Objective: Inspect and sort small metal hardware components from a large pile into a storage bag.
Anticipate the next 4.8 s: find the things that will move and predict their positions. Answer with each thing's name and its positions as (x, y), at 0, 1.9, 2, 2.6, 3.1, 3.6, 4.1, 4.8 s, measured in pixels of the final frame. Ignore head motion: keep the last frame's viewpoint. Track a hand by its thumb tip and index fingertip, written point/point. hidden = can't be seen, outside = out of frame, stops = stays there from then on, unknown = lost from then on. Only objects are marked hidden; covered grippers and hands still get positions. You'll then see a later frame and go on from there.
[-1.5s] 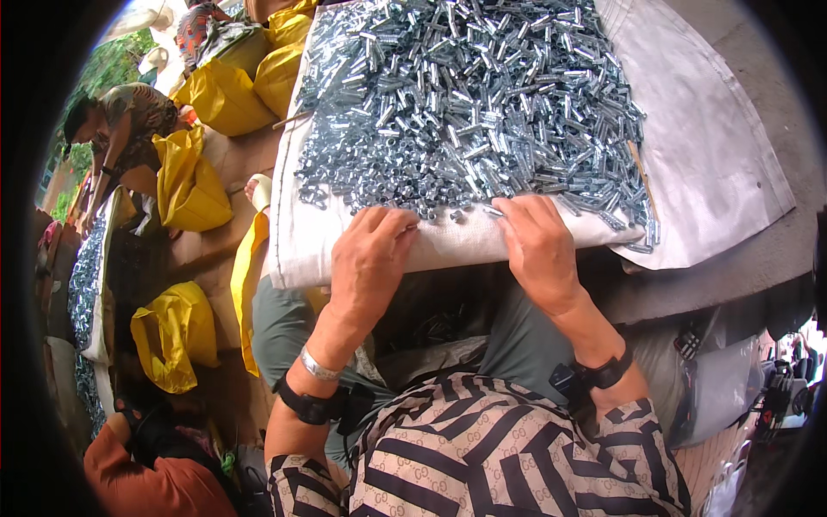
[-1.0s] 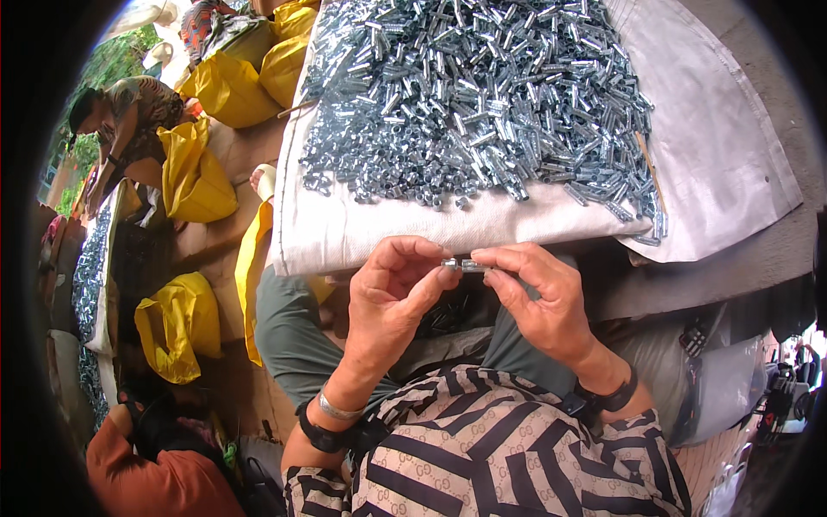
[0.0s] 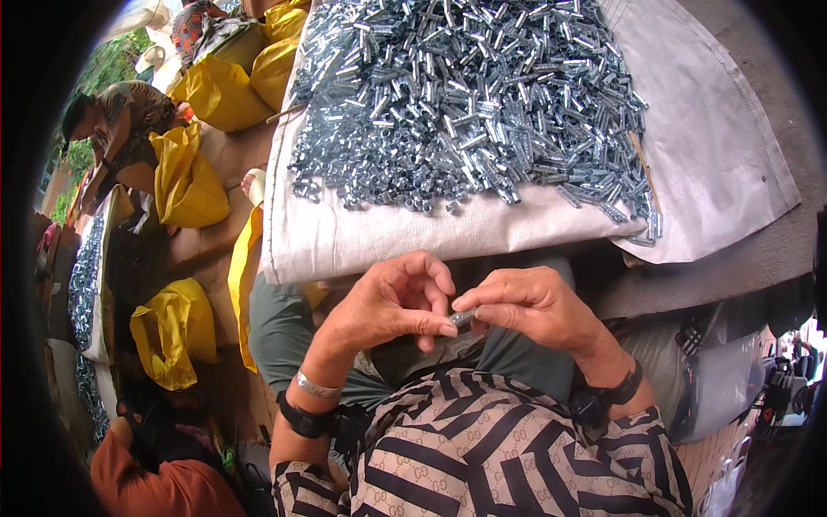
grey woven storage sack: (433, 352) (433, 352) (433, 352) (377, 313) (356, 292) (357, 302) (366, 297) (347, 291)
silver metal sleeve: hidden (527, 221) (518, 237) hidden hidden hidden hidden hidden
left hand: (453, 325)/(453, 288) (416, 308)/(423, 299) (408, 318)/(416, 310) (364, 334)/(371, 314) (342, 314)/(342, 299) (349, 323)/(343, 305) (352, 318)/(351, 306) (348, 305)/(345, 298)
right hand: (483, 312)/(464, 302) (540, 237)/(529, 218) (536, 248)/(524, 230) (429, 333)/(433, 332) (414, 317)/(412, 304) (406, 321)/(404, 310) (409, 327)/(407, 317) unknown

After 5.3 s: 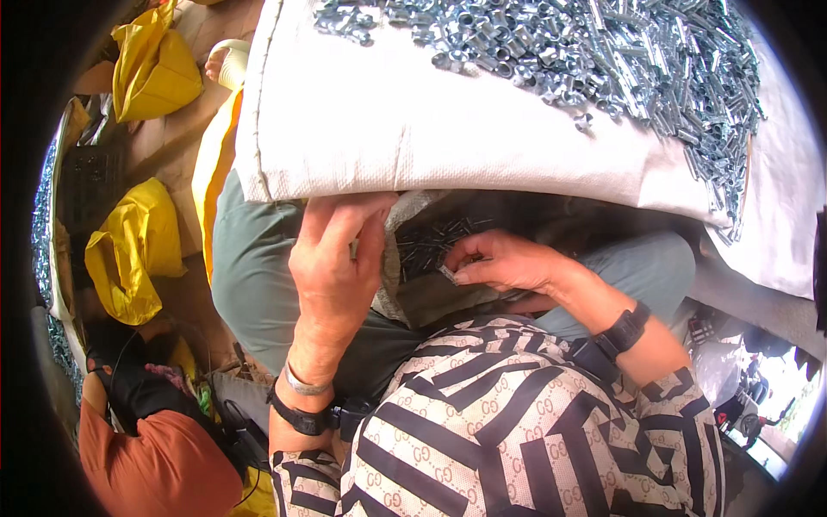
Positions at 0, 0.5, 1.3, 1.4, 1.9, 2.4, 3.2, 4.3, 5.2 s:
grey woven storage sack: (437, 262) (456, 260) (436, 259) (437, 257) (435, 257) (450, 260) (447, 260) hidden (456, 265)
silver metal sleeve: (448, 273) (694, 174) hidden hidden hidden hidden hidden hidden hidden
handful of silver anchors: hidden hidden hidden hidden hidden (436, 252) hidden hidden (480, 257)
left hand: (373, 211)/(380, 199) (379, 208)/(389, 196) (363, 207)/(355, 204) (361, 210)/(353, 209) (365, 219)/(356, 218) (377, 208)/(372, 193) (376, 226)/(369, 215) (412, 342)/(396, 292) (394, 232)/(393, 214)
right hand: (458, 279)/(446, 275) (737, 165)/(714, 125) (446, 252)/(439, 247) (434, 245)/(429, 241) (429, 236)/(417, 221) (431, 239)/(425, 243) (444, 223)/(438, 210) (420, 196)/(412, 186) (454, 220)/(452, 224)

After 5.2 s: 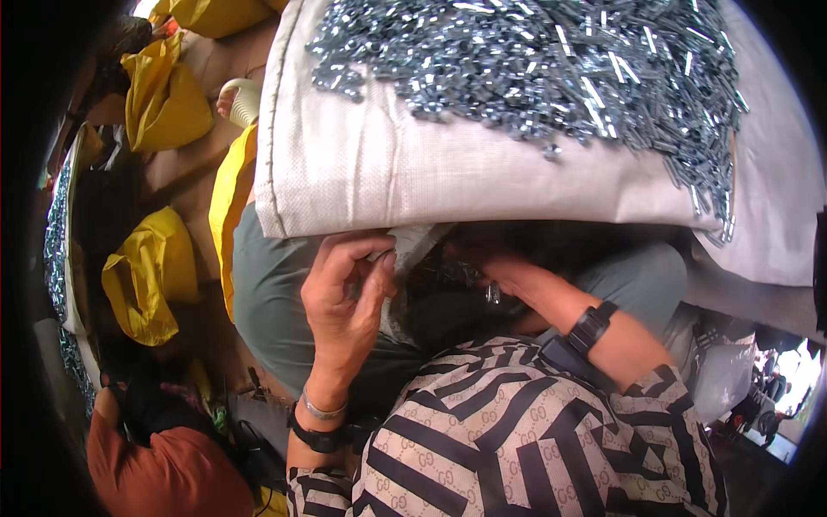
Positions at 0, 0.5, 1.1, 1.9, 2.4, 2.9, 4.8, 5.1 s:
grey woven storage sack: (439, 287) (528, 314) stops
handful of silver anchors: (476, 280) (500, 281) (505, 280) (494, 269) (461, 234) hidden hidden hidden
small silver cone nut: hidden (444, 302) (496, 330) (489, 320) (470, 301) (447, 280) (542, 304) (540, 300)
silver metal sleeve: hidden hidden hidden hidden hidden (471, 266) (554, 300) (553, 296)
left hand: (386, 260)/(384, 244) (439, 308)/(441, 289) (500, 336)/(502, 324) (492, 328)/(494, 312) (456, 321)/(449, 298) (444, 285)/(445, 273) (542, 314)/(534, 278) (536, 295)/(530, 272)
right hand: (449, 247)/(448, 251) (486, 239)/(471, 254) (493, 227)/(475, 247) (486, 222)/(467, 234) (459, 216)/(461, 211) (489, 262)/(474, 252) (574, 295)/(552, 286) (576, 287)/(552, 278)

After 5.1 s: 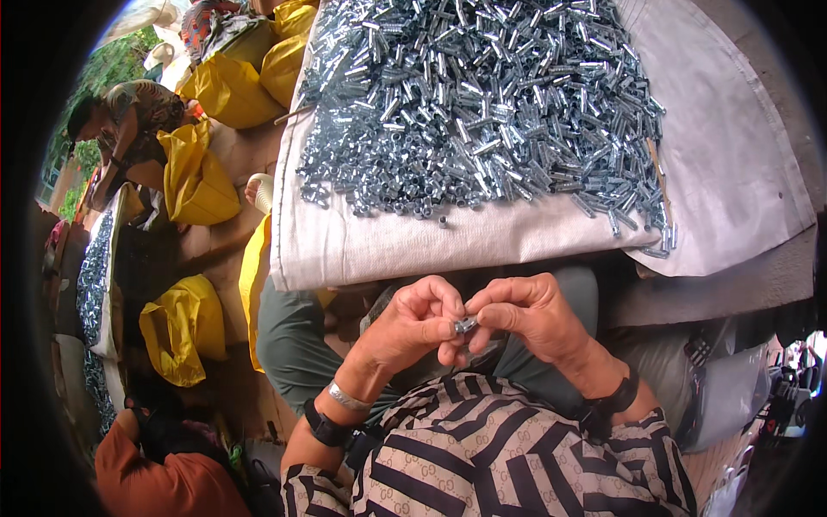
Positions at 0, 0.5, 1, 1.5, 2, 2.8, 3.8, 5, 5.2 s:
small silver cone nut: (459, 327) (456, 297) hidden hidden hidden hidden hidden hidden hidden
silver metal sleeve: (469, 323) (465, 296) (540, 265) (547, 212) (516, 285) (505, 296) hidden (500, 314) hidden
small silver cone nut: hidden hidden hidden hidden (451, 264) (439, 280) (445, 290) (455, 291) hidden
silver metal sleeve: hidden hidden hidden (518, 190) (465, 267) (453, 281) (455, 288) (464, 290) (528, 266)
left hand: (453, 322)/(453, 309) (440, 292)/(445, 285) (447, 255)/(441, 239) (445, 230)/(447, 218) (445, 277)/(445, 254) (433, 284)/(438, 269) (441, 299)/(440, 282) (442, 282)/(449, 269) (422, 236)/(417, 223)
right hand: (484, 314)/(467, 311) (484, 293)/(466, 285) (527, 227)/(516, 231) (515, 198)/(519, 184) (482, 282)/(473, 263) (471, 288)/(461, 269) (476, 296)/(467, 279) (484, 280)/(468, 286) (514, 225)/(506, 236)

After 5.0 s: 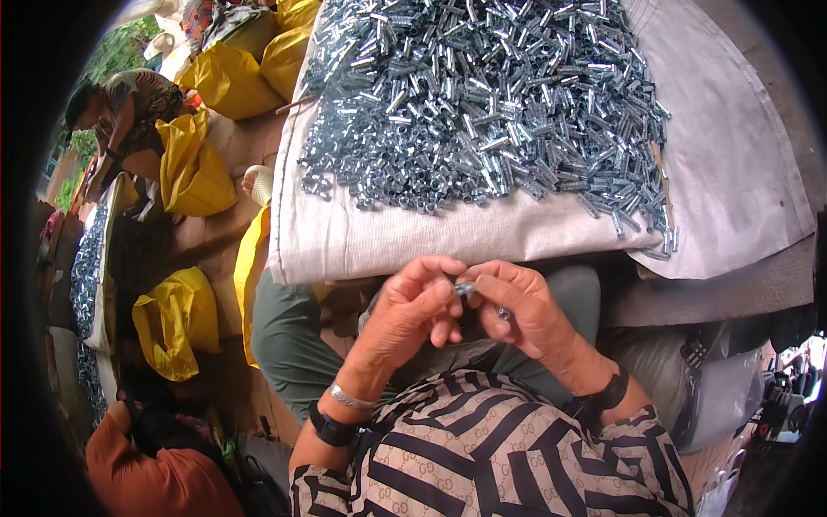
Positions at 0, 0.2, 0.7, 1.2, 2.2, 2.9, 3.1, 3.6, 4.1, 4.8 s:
silver metal sleeve: (468, 288) (532, 265) hidden hidden hidden hidden hidden hidden hidden hidden
small silver cone nut: hidden hidden (420, 211) (439, 266) (440, 286) (442, 315) (443, 312) (444, 289) (446, 285) (446, 295)
silver metal sleeve: hidden hidden (491, 161) (464, 266) (454, 286) (454, 311) (455, 308) (455, 289) (458, 285) (455, 294)
left hand: (445, 280)/(452, 267) (425, 233)/(420, 220) (424, 217)/(420, 204) (432, 271)/(433, 255) (430, 293)/(423, 270) (425, 318)/(438, 307) (426, 312)/(441, 304) (434, 291)/(440, 280) (430, 275)/(436, 282) (433, 276)/(446, 275)
right hand: (488, 279)/(472, 284) (519, 224)/(510, 234) (495, 167)/(501, 160) (483, 279)/(472, 260) (475, 296)/(460, 275) (468, 306)/(446, 303) (469, 305)/(448, 297) (470, 286)/(451, 280) (473, 291)/(460, 275) (470, 291)/(451, 288)

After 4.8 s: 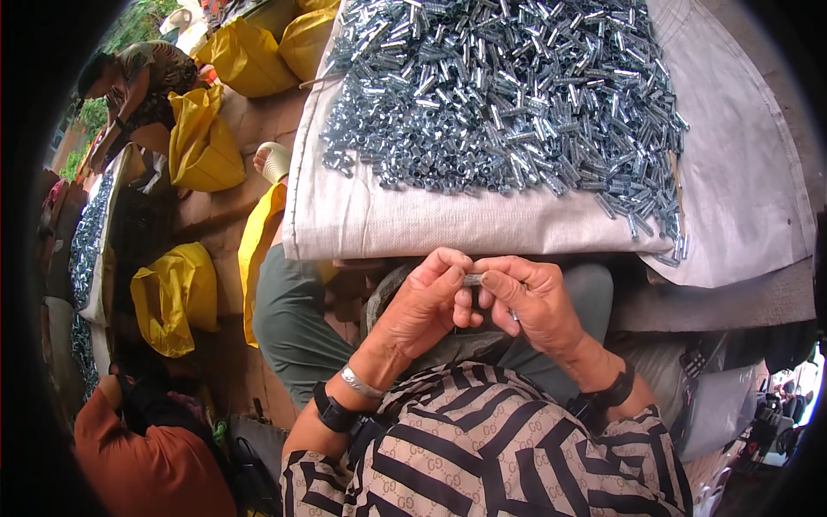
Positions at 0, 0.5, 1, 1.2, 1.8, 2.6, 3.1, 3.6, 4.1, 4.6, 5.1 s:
small silver cone nut: hidden hidden hidden hidden (487, 242) (482, 267) hidden hidden hidden hidden hidden
silver metal sleeve: hidden hidden (505, 162) (536, 175) (500, 244) (496, 268) hidden hidden hidden hidden hidden
small silver cone nut: hidden hidden hidden hidden hidden hidden hidden hidden (456, 196) (486, 231) (490, 252)
silver metal sleeve: hidden hidden hidden hidden hidden hidden hidden (524, 171) (517, 161) (527, 225) (510, 251)
left hand: (453, 259)/(465, 260) (448, 229)/(443, 219) (456, 207)/(473, 190) (456, 210)/(474, 190) (473, 253)/(472, 237) (477, 275)/(463, 242) (480, 294)/(476, 263) (490, 195)/(484, 186) (468, 191)/(471, 178) (481, 239)/(479, 224) (488, 260)/(477, 232)
right hand: (490, 277)/(470, 273) (490, 281)/(480, 259) (515, 170)/(508, 152) (542, 189)/(545, 168) (514, 255)/(509, 233) (510, 276)/(505, 255) (507, 298)/(497, 277) (534, 180)/(534, 166) (525, 171)/(526, 160) (528, 229)/(531, 206) (527, 263)/(530, 247)

